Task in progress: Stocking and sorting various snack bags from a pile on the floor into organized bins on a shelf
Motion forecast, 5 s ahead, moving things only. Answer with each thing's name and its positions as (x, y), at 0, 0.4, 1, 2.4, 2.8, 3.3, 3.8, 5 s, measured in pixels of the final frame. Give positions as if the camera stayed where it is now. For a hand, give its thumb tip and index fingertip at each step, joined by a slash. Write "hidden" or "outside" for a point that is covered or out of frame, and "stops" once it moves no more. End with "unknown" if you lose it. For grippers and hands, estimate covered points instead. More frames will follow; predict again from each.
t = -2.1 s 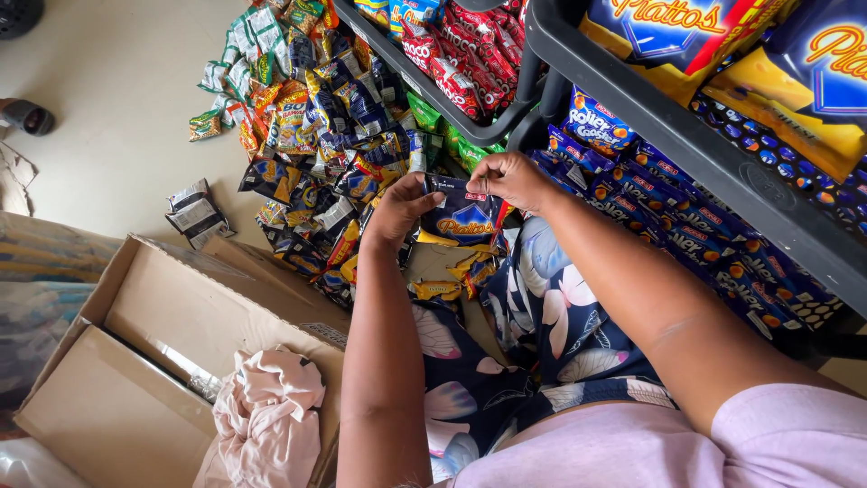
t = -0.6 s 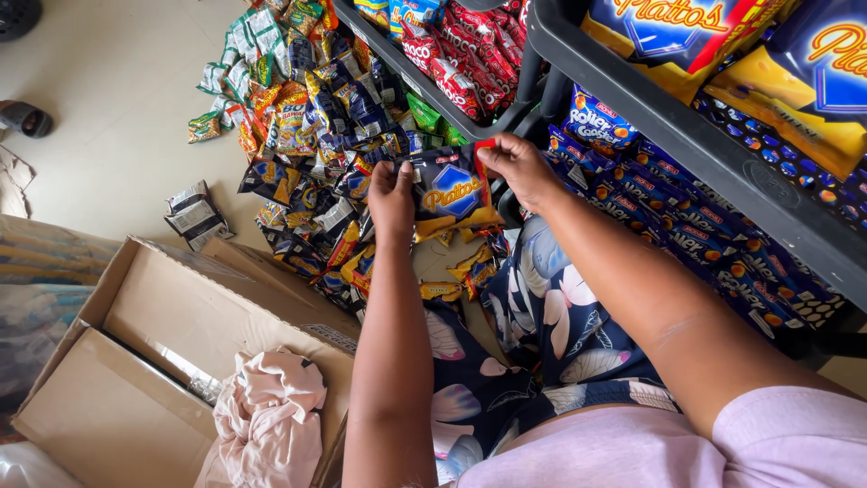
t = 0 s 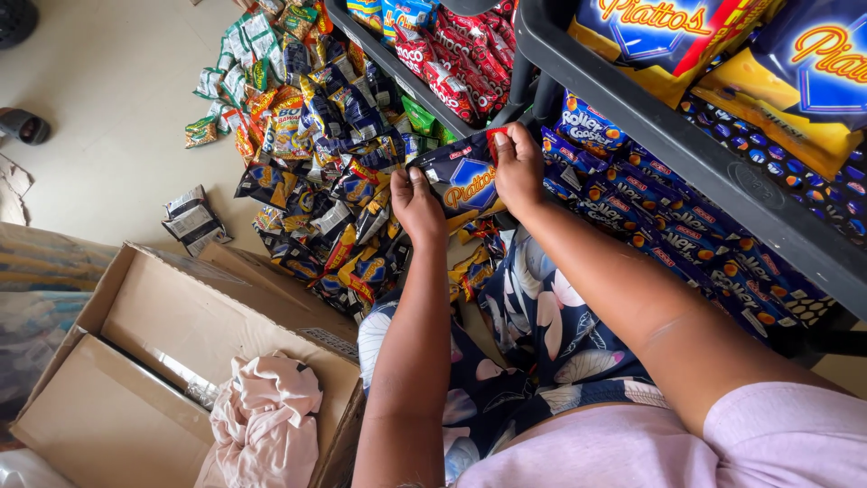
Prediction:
navy and yellow Piattos chip bag: (463, 180) (469, 184) (439, 180) (432, 183) (440, 192) (434, 189) (435, 201) (449, 127)
left hand: (413, 168)/(421, 179) (434, 161)/(406, 151) (401, 163)/(405, 168) (378, 164)/(379, 171) (386, 163)/(388, 170) (376, 171)/(379, 179) (385, 169)/(386, 178) (423, 166)/(426, 169)
right hand: (499, 135)/(493, 143) (489, 136)/(484, 141) (461, 167)/(462, 151) (473, 157)/(479, 163) (484, 144)/(489, 157) (466, 171)/(469, 171) (467, 188)/(464, 187) (481, 138)/(474, 154)

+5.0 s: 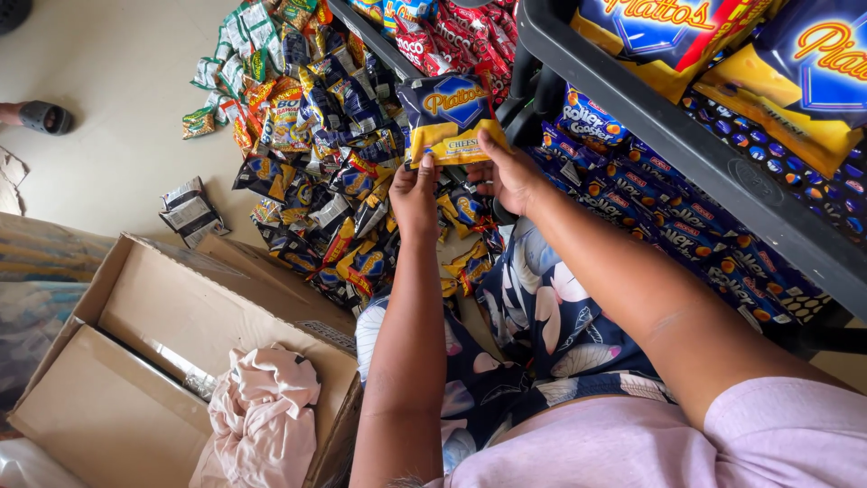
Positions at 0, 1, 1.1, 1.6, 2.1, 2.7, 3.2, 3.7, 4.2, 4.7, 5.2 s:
navy and yellow Piattos chip bag: (451, 119) (442, 142) (441, 141) (441, 143) (434, 125) (476, 135) (469, 145) (468, 150) (458, 161) stops
left hand: (425, 159)/(428, 162) (408, 152)/(414, 156) (406, 151)/(409, 155) (407, 151)/(409, 155) (442, 154)/(417, 134) (389, 158)/(395, 152) (423, 156)/(425, 156) (415, 154)/(426, 164) (440, 165)/(424, 161) stops
right hand: (484, 130)/(477, 148) (476, 153)/(473, 164) (475, 155)/(473, 168) (473, 153)/(473, 167) (449, 162)/(457, 119) (475, 145)/(485, 138) (479, 147)/(485, 150) (484, 149)/(477, 152) (471, 149)/(474, 162) stops

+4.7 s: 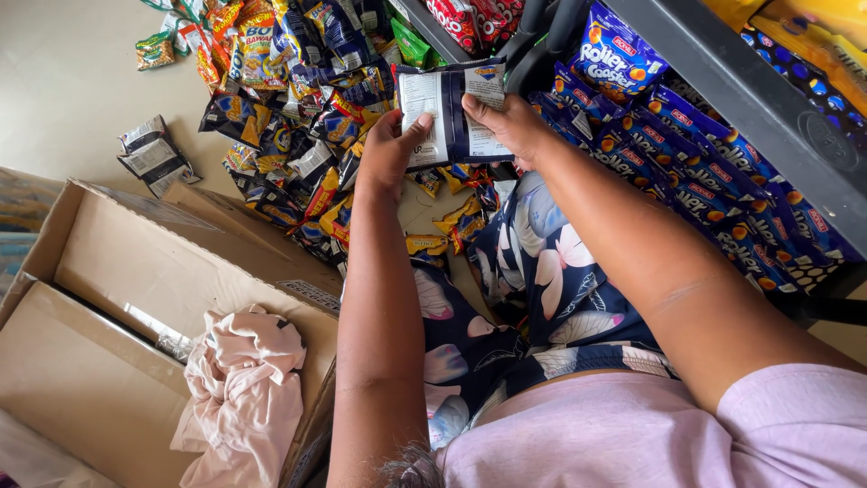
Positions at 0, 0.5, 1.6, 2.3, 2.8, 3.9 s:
navy and yellow Piattos chip bag: (451, 114) (453, 114) (448, 115) (447, 222) (521, 328) (545, 427)
left hand: (427, 116)/(411, 112) (427, 115)/(414, 115) (436, 148)/(406, 108) (396, 324)/(327, 212) (529, 388)/(440, 300) (617, 442)/(633, 433)
right hand: (469, 96)/(472, 117) (469, 96)/(472, 118) (454, 128)/(462, 110) (498, 237)/(454, 168) (561, 346)/(543, 267) outside/(603, 438)

